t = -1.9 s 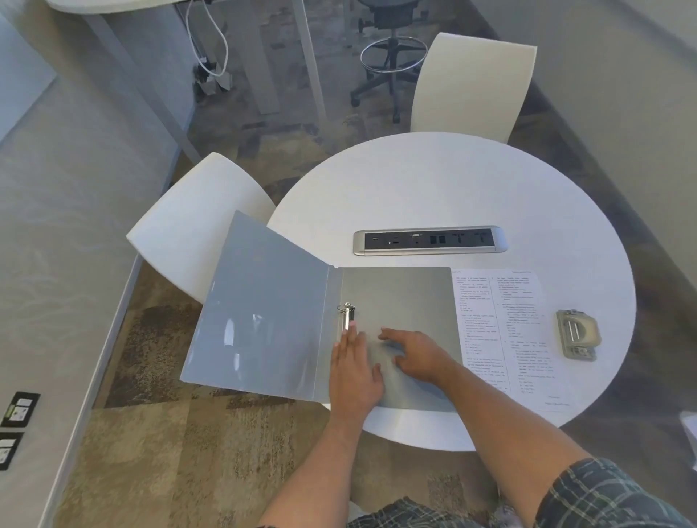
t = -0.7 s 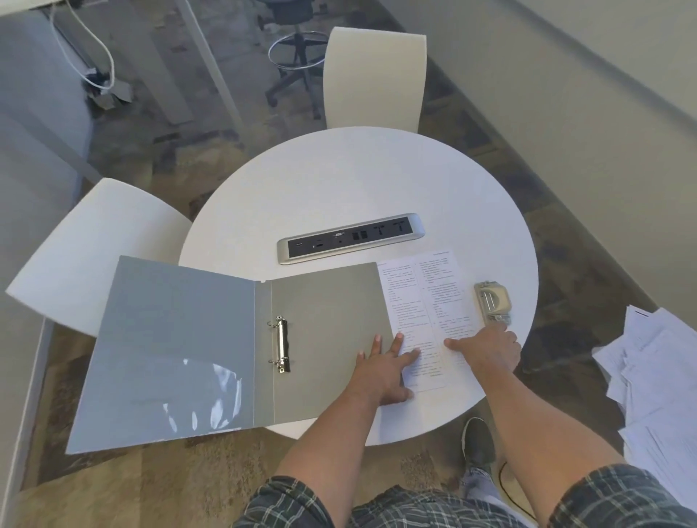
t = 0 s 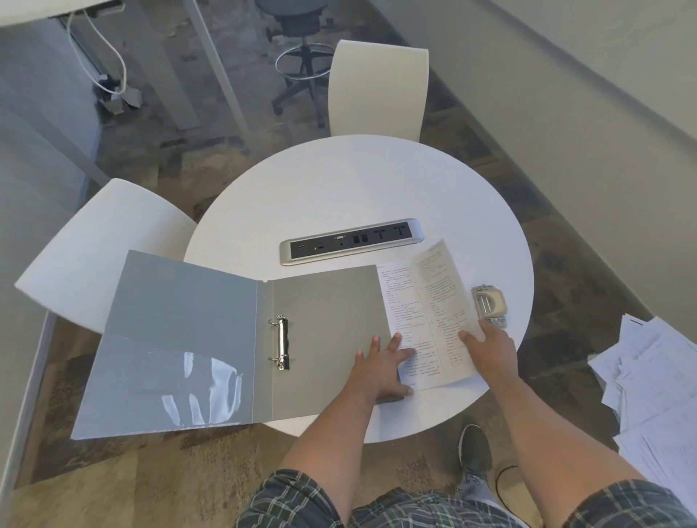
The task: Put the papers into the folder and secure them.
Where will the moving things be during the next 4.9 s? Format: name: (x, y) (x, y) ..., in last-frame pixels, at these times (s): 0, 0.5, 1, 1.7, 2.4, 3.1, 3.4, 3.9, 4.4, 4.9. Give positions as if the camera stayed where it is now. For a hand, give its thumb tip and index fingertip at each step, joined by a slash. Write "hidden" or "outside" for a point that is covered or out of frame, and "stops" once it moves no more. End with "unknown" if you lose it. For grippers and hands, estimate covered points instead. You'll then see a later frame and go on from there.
printed hole-punched papers: (429, 317) (461, 275) (368, 312) (326, 315) (318, 339) (319, 337) (323, 336) stops
left hand: (410, 391)/(413, 347) (413, 329)/(384, 321) (340, 315)/(346, 314) (343, 306)/(338, 311) (277, 332)/(274, 336) (277, 322)/(274, 327) (285, 323)/(280, 326) (283, 317)/(278, 327) (283, 325)/(283, 324) (283, 350)/(276, 359)
right hand: (462, 331)/(466, 328) (486, 308)/(488, 306) (398, 332)/(402, 324) (344, 301)/(325, 300) (346, 333)/(341, 328) (353, 337)/(353, 334) (363, 336)/(365, 337) (362, 333)/(368, 339) (355, 343)/(370, 333) (356, 341)/(371, 333)

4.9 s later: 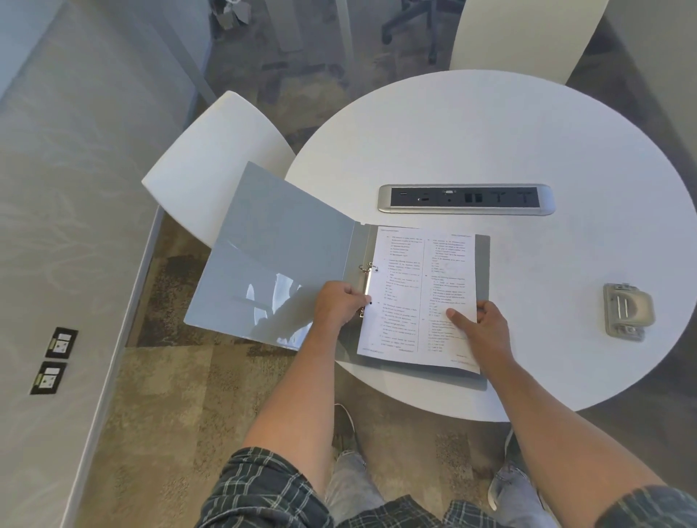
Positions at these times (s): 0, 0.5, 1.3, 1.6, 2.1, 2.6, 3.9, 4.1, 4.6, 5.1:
left hand: (370, 298)/(361, 306) (363, 306)/(356, 310) (364, 311)/(355, 310) (369, 317)/(357, 316) (370, 315)/(362, 314) (368, 312)/(364, 310) (361, 311)/(358, 305) (369, 297)/(367, 305) (381, 296)/(367, 302) (373, 300)/(369, 303)
right hand: (449, 309)/(467, 305) (450, 318)/(464, 309) (454, 321)/(475, 304) (446, 325)/(475, 301) (441, 334)/(455, 297) (384, 334)/(364, 298) (378, 330)/(369, 294) (394, 320)/(401, 282) (424, 319)/(446, 293) (438, 312)/(464, 299)

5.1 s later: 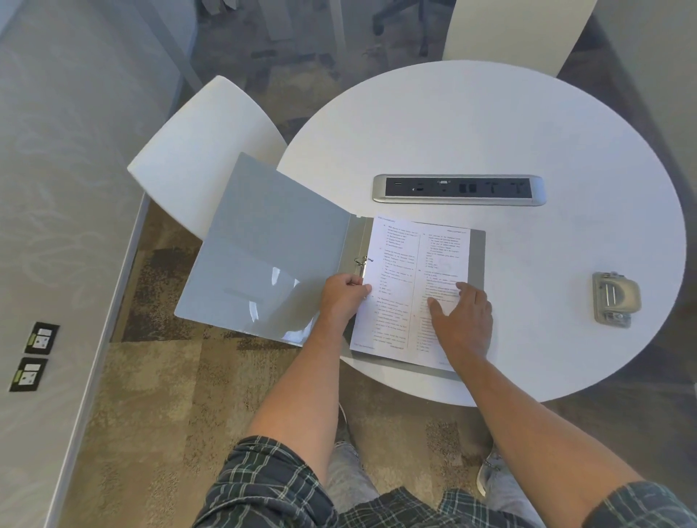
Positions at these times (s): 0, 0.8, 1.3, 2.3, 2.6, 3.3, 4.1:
printed hole-punched papers: (415, 292) (413, 288) (434, 303) (432, 295) stops
left hand: (369, 289)/(365, 292) (373, 288)/(370, 288) (378, 293)/(365, 286) (368, 298)/(358, 298) (367, 305)/(360, 303) (364, 308)/(363, 306) (356, 290)/(358, 297)
right hand: (433, 301)/(458, 288) (395, 308)/(423, 281) (384, 317)/(389, 288) (359, 324)/(364, 292) (377, 332)/(370, 288) (369, 300)/(372, 318) (367, 284)/(372, 281)

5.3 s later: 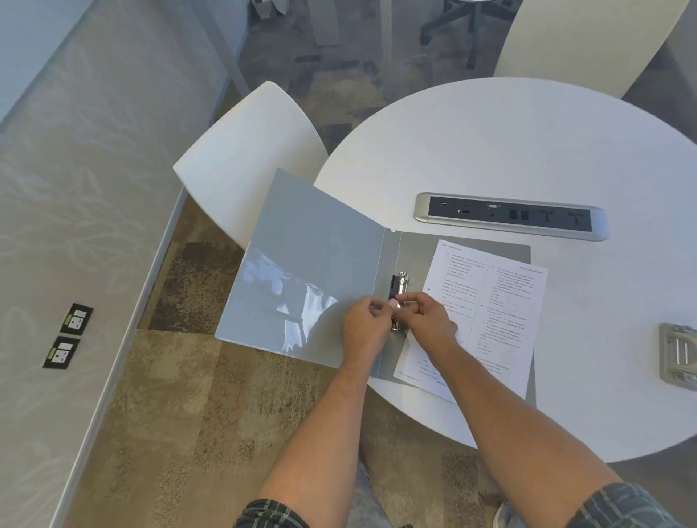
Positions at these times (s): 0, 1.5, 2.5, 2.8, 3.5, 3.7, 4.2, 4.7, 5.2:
printed hole-punched papers: (476, 324) (475, 322) (481, 321) (460, 306) (455, 299) (452, 318) (456, 316) stops
left hand: (392, 302)/(386, 308) (409, 319)/(405, 303) (445, 303)/(441, 308) (426, 291)/(428, 291) (424, 288)/(426, 284) (412, 297)/(411, 296) (405, 281)/(401, 289) (404, 279)/(400, 295) (405, 288)/(403, 289)
right hand: (393, 304)/(396, 302) (458, 320)/(475, 300) (473, 330)/(511, 306) (481, 307)/(516, 297) (481, 289)/(459, 304) (480, 309)/(481, 310) (488, 312)/(487, 313) (488, 316)/(490, 314) (491, 318)/(496, 318)

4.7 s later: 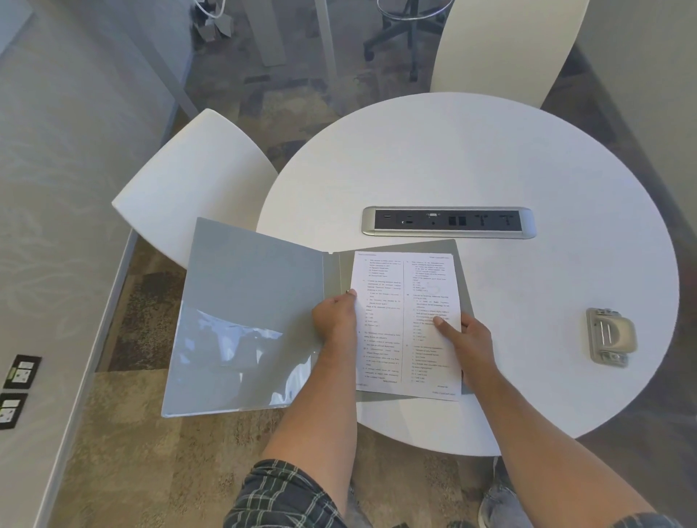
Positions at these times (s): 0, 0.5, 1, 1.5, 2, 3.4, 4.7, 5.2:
left hand: (354, 294)/(351, 310) (356, 303)/(354, 303) (355, 329)/(350, 326) (360, 337)/(351, 334) (361, 341)/(357, 335) (348, 347)/(351, 337) (354, 333)/(352, 333) (362, 324)/(351, 322)
right hand: (435, 321)/(437, 319) (439, 322)/(444, 322) (439, 323)/(452, 316) (448, 333)/(474, 312) (460, 332)/(487, 313) (371, 351)/(365, 327) (358, 367)/(363, 327) (358, 366)/(364, 326)

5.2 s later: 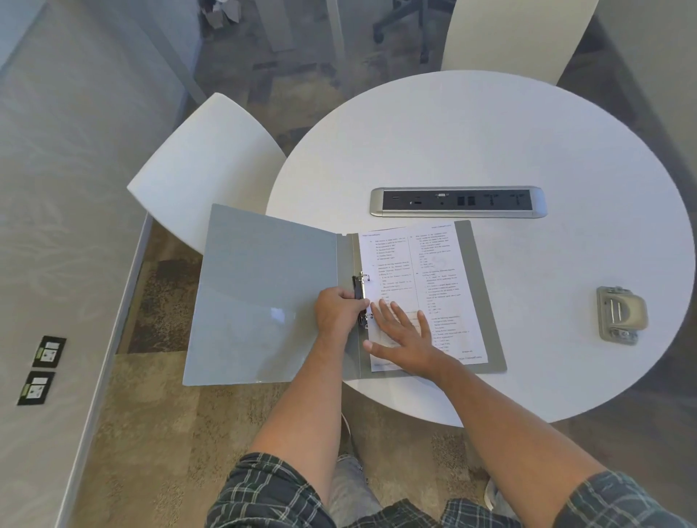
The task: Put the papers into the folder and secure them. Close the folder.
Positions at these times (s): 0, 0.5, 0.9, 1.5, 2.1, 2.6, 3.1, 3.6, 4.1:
grey ring binder folder: (348, 305) (348, 305) (348, 304) (346, 310) (346, 311) (348, 314) (379, 305) (429, 298) (441, 308)
left hand: (370, 301)/(359, 300) (373, 302)/(374, 303) (373, 308)/(370, 314) (373, 315)/(368, 319) (364, 304)/(364, 309) (268, 282)/(232, 241) (351, 228)/(344, 219) (413, 331)/(391, 284) (420, 343)/(390, 286)
right hand: (366, 341)/(372, 304) (376, 330)/(377, 299) (373, 326)/(372, 302) (381, 321)/(379, 302) (376, 325)/(377, 299) (379, 338)/(379, 301) (373, 316)/(383, 290) (482, 270)/(465, 277) (488, 326)/(505, 307)

